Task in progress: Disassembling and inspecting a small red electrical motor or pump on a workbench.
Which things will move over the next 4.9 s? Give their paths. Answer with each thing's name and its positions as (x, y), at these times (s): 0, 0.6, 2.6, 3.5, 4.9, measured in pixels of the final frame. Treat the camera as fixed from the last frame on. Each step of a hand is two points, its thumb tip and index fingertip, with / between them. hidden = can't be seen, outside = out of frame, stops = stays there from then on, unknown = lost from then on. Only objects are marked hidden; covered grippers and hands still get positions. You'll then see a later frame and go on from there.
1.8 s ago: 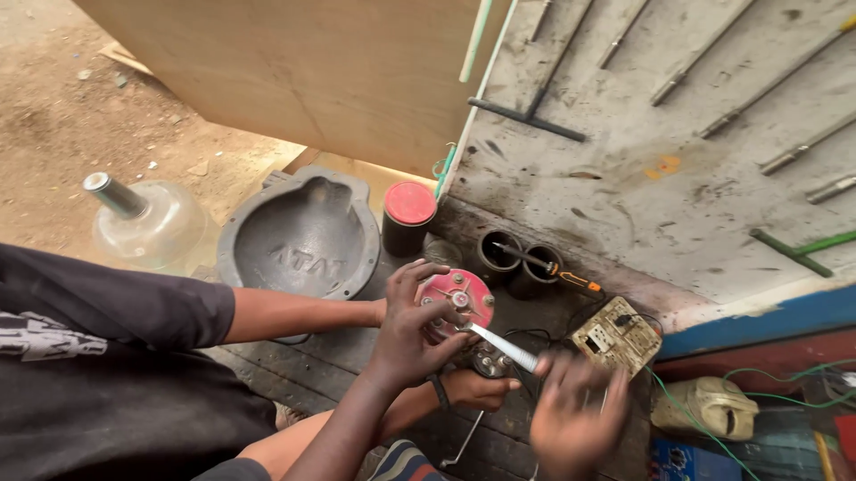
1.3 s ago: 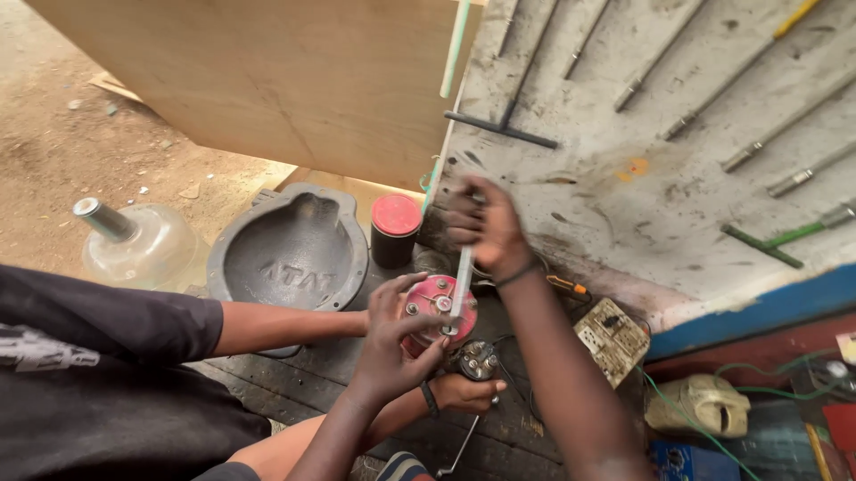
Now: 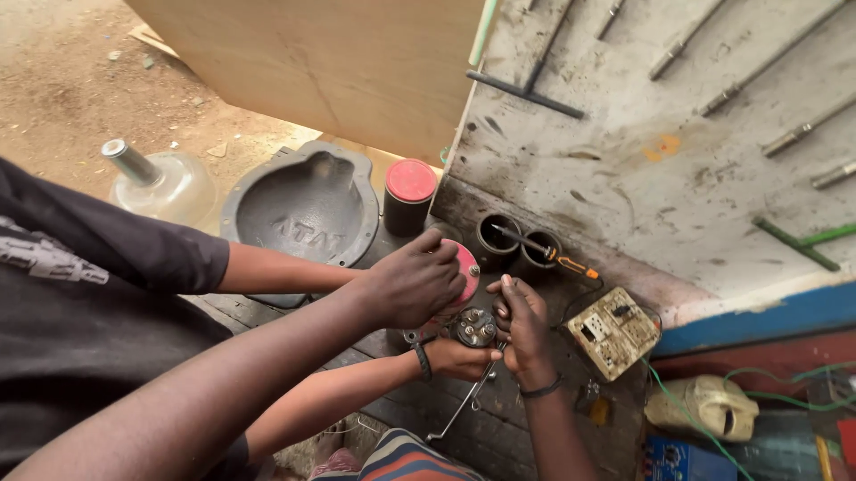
silver offset ring spanner: (492, 363) (495, 363) hidden hidden (408, 298)

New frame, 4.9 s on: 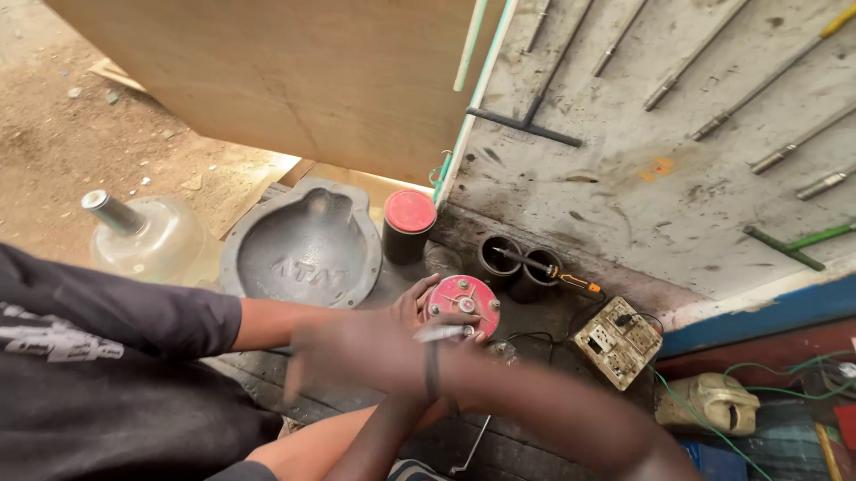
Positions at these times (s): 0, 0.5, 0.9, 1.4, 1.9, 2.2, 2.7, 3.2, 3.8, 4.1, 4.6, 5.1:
silver offset ring spanner: (431, 334) (521, 383) (547, 342) (532, 335) (533, 332) (531, 332) (534, 330) (521, 322) (501, 319) (488, 336) (489, 331) (523, 287)
left hand: (477, 340)/(473, 317) (474, 344)/(470, 322) (469, 336)/(470, 320) (476, 338)/(462, 323) (470, 337)/(466, 321) (477, 335)/(469, 321) (421, 279)/(419, 266) (308, 287)/(308, 280) (478, 268)/(482, 272) (474, 270)/(482, 273) (472, 276)/(482, 277) (467, 276)/(477, 275)
right hand: (350, 340)/(363, 329) (576, 406)/(557, 400) (575, 366)/(563, 356) (558, 356)/(539, 351) (557, 360)/(540, 354) (558, 358)/(540, 354) (560, 354)/(542, 350) (542, 360)/(537, 348) (515, 348)/(516, 335) (486, 363)/(495, 336) (484, 364)/(484, 338) (577, 264)/(558, 278)

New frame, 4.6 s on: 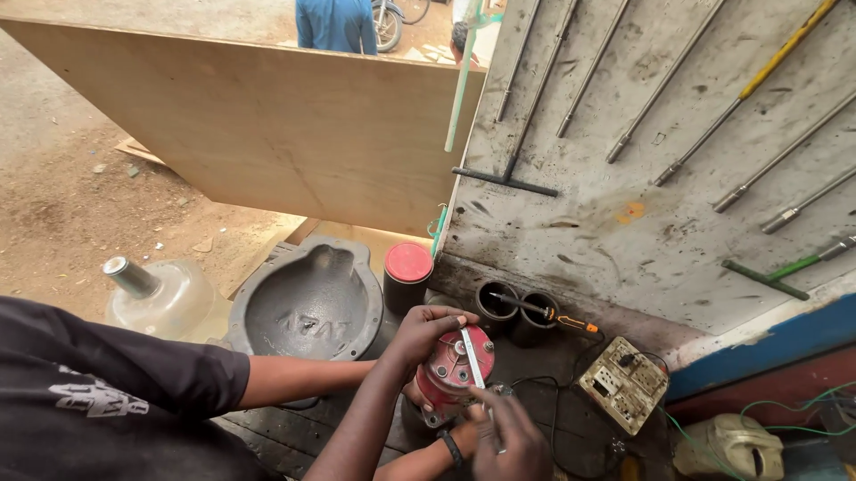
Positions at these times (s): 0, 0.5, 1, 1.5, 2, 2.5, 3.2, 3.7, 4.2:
silver offset ring spanner: (477, 375) (514, 330) (424, 320) (502, 345) (389, 258) (513, 368) (414, 368) (522, 354) (377, 276)
left hand: (463, 321)/(473, 321) (458, 320)/(469, 319) (454, 332)/(467, 328) (454, 317)/(471, 321) (449, 327)/(466, 320) (456, 320)/(461, 320) (447, 319)/(455, 321) (459, 321)/(472, 318) (446, 323)/(459, 316)
right hand: (473, 410)/(474, 383) (565, 306)/(548, 320) (335, 327)/(354, 321) (577, 354)/(548, 377) (401, 279)/(388, 262) (557, 364)/(537, 357) (400, 392)/(388, 377) (549, 365)/(537, 343) (387, 289)/(394, 283)

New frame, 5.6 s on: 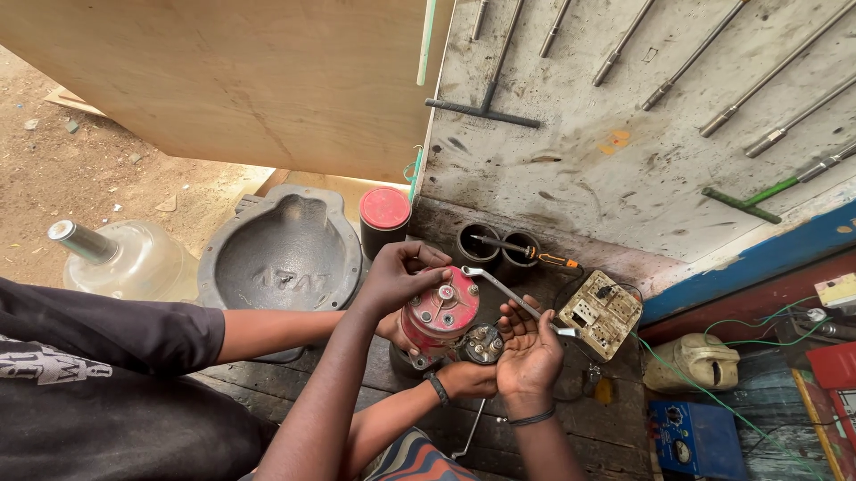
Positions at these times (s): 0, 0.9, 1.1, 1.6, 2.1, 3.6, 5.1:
silver offset ring spanner: (518, 301) (520, 302) (520, 301) (518, 303) (523, 306) (508, 342) (505, 274)
left hand: (445, 274)/(446, 263) (451, 277)/(445, 266) (451, 278)/(453, 257) (450, 276)/(441, 263) (406, 240)/(402, 236) (478, 282)/(470, 275) (472, 287)/(478, 279)
right hand: (555, 311)/(526, 298) (557, 312)/(530, 300) (558, 312)/(531, 302) (555, 314)/(528, 303) (560, 316)/(535, 306) (539, 363)/(521, 353) (543, 235)/(545, 220)

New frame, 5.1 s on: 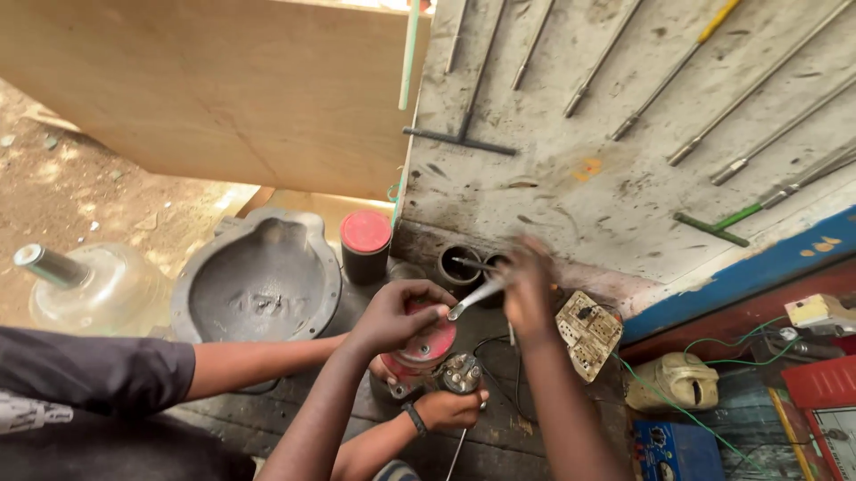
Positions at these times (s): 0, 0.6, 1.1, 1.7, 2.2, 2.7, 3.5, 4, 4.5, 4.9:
silver offset ring spanner: (481, 294) (473, 371) (437, 272) (495, 373) (512, 337) (507, 357) (498, 354) (476, 305) (488, 323) (489, 325)
left hand: (445, 311)/(451, 302) (443, 315)/(453, 308) (437, 302)/(447, 303) (446, 328)/(456, 313) (452, 323)/(454, 308) (461, 322)/(454, 309) (454, 319)/(466, 302) (458, 317)/(460, 297) (460, 321)/(451, 306) (453, 321)/(450, 306)
right hand: (519, 256)/(521, 241) (454, 443)/(462, 423) (389, 212)/(387, 210) (550, 397)/(511, 391) (575, 398)/(532, 387) (547, 378)/(512, 378) (527, 376)/(495, 381) (472, 300)/(460, 299) (477, 307)/(462, 311) (480, 306)/(465, 311)

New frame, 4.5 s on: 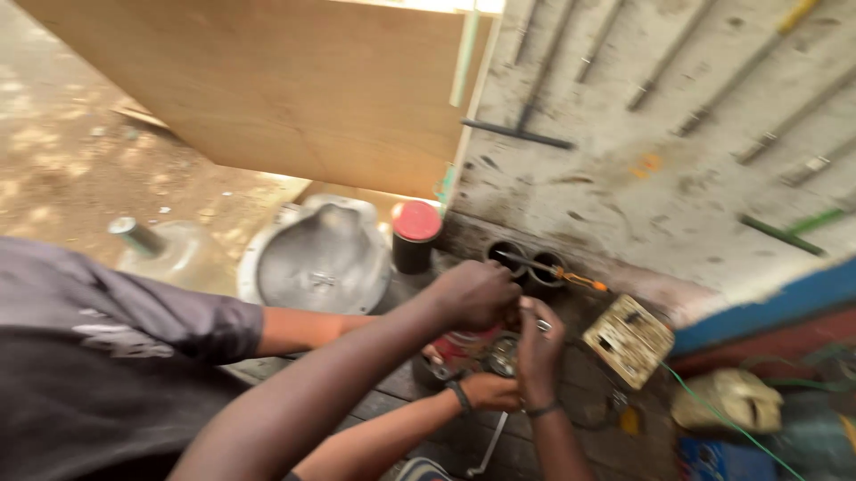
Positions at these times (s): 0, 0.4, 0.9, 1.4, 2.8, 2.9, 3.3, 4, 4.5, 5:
silver offset ring spanner: (538, 318) (538, 320) (529, 310) (528, 312) (527, 306) (526, 308) (529, 310) (526, 310) stops
left hand: (510, 313)/(502, 298) (502, 313)/(499, 299) (499, 312)/(501, 294) (501, 305)/(496, 294) (339, 270)/(337, 262) (372, 259)/(368, 247) (499, 309)/(498, 293) (501, 306)/(488, 297) stops

